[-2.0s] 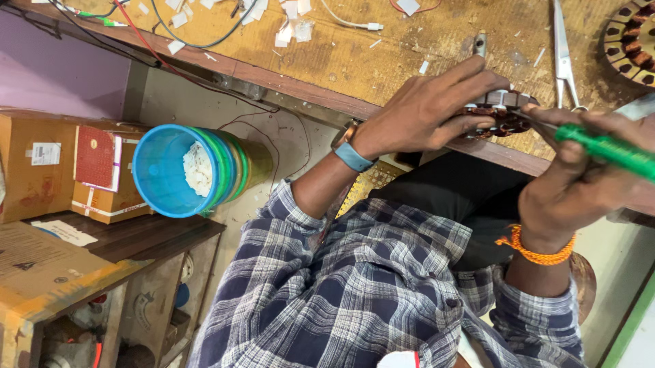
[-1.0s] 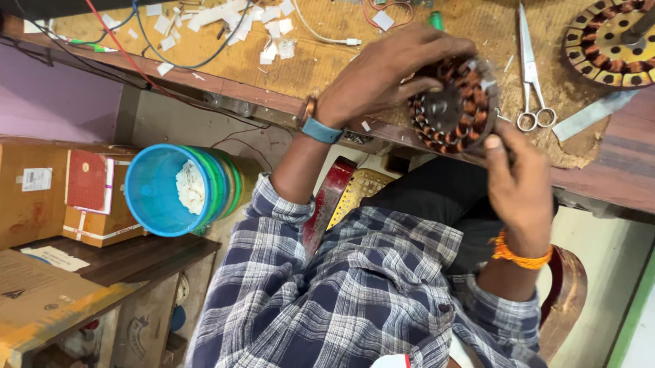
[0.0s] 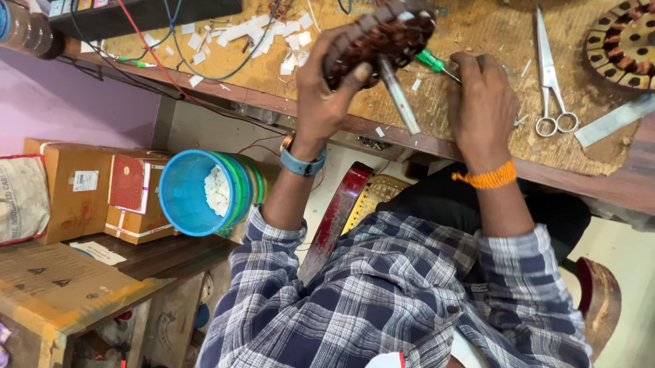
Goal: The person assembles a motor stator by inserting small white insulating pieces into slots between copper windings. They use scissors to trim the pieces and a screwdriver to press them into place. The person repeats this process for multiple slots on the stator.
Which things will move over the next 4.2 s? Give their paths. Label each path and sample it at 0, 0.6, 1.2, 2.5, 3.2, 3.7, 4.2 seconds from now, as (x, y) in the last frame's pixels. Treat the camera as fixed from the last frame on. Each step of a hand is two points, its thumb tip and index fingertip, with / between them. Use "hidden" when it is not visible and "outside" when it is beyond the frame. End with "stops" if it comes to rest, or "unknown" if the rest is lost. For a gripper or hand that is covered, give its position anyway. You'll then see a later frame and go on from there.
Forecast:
copper-wound motor stator with shaft: (379, 43) (483, 15) (504, 43) (470, 37) stops
green-handled screwdriver: (438, 65) outside stops
left hand: (370, 70)/(355, 32) (457, 49)/outside (468, 76)/(515, 27) unknown
right hand: (457, 88)/(462, 68) (543, 79)/(548, 54) (637, 179)/(630, 168) (418, 195)/(408, 195) (546, 196)/(529, 195) (564, 160)/(543, 161) unknown

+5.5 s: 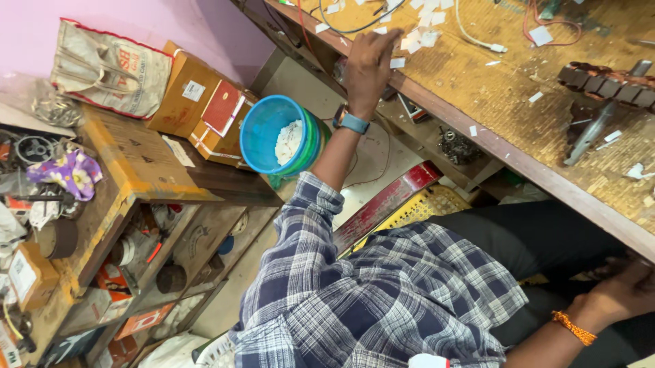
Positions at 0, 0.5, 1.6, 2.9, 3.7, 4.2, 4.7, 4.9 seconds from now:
steel scissors: outside outside outside outside outside (549, 268) (551, 271) (558, 269)
small white insulating piece: (381, 31) (541, 259) (563, 287) (556, 282) (619, 267) (604, 233) (610, 231) (609, 228)
left hand: (391, 43)/(397, 28) (530, 251)/(534, 241) (577, 292)/(586, 286) (555, 287)/(555, 280) (604, 264)/(609, 260) (608, 229)/(607, 222) (613, 224)/(611, 219) (611, 221)/(608, 216)
right hand: (644, 262)/(622, 257) (605, 271)/(601, 261) (563, 279)/(569, 283) outside (607, 320)/(651, 306) (496, 307)/(501, 257) (497, 308)/(501, 267) (511, 312)/(505, 270)

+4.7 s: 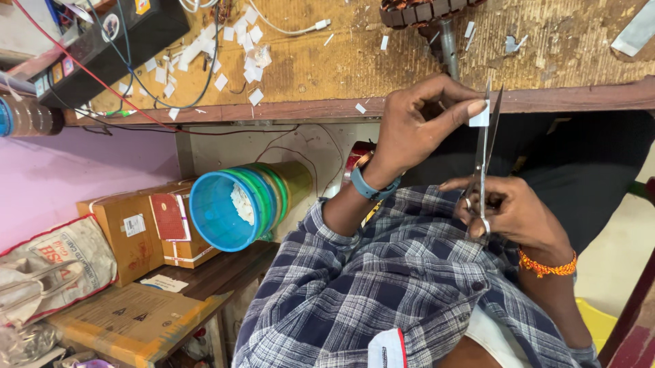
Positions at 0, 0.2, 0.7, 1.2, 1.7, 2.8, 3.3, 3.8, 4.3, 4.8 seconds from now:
steel scissors: (482, 167) (484, 163) (481, 164) (489, 175) (592, 161) (638, 103) (489, 147) (483, 145) (481, 145) (618, 129)
small white insulating piece: (479, 114) (476, 112) (470, 117) (466, 119) (499, 127) (527, 119) (484, 93) (474, 94) (470, 98) (489, 88)
left hand: (475, 108)/(473, 101) (470, 106)/(469, 100) (467, 111)/(464, 108) (464, 110)/(459, 107) (486, 115)/(484, 113) (518, 134)/(541, 99) (478, 87)/(483, 77) (470, 86)/(473, 78) (469, 88)/(470, 84) (470, 90)/(479, 77)
right hand: (464, 235)/(448, 191) (474, 232)/(452, 192) (466, 227)/(453, 194) (469, 226)/(462, 203) (495, 143)/(526, 124) (537, 124)/(567, 115) (471, 223)/(454, 169) (471, 219)/(458, 177) (470, 214)/(460, 184) (542, 168)/(549, 120)

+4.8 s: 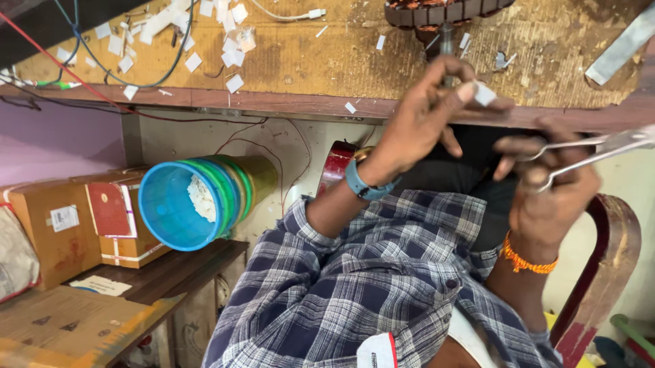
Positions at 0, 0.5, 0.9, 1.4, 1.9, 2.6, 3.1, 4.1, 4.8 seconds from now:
steel scissors: (609, 146) (634, 119) (490, 152) (483, 154) (481, 152) (592, 50) (574, 30) stops
small white insulating piece: (484, 94) (515, 132) (495, 106) (492, 107) (488, 104) (448, 108) (438, 128) (456, 109) (460, 97)
left hand: (468, 93)/(475, 82) (501, 130)/(513, 116) (485, 105)/(491, 95) (484, 102)/(489, 96) (482, 101)/(484, 98) (433, 110)/(439, 97) (429, 128)/(428, 121) (444, 112)/(449, 105) (447, 109)/(449, 89)
right hand: (527, 178)/(534, 132) (530, 131)/(558, 123) (461, 218)/(456, 169) (459, 219)/(455, 181) (458, 215)/(454, 185) (574, 120)/(591, 119) (448, 135)/(451, 112) (465, 110)/(476, 102) (472, 87)/(471, 94)

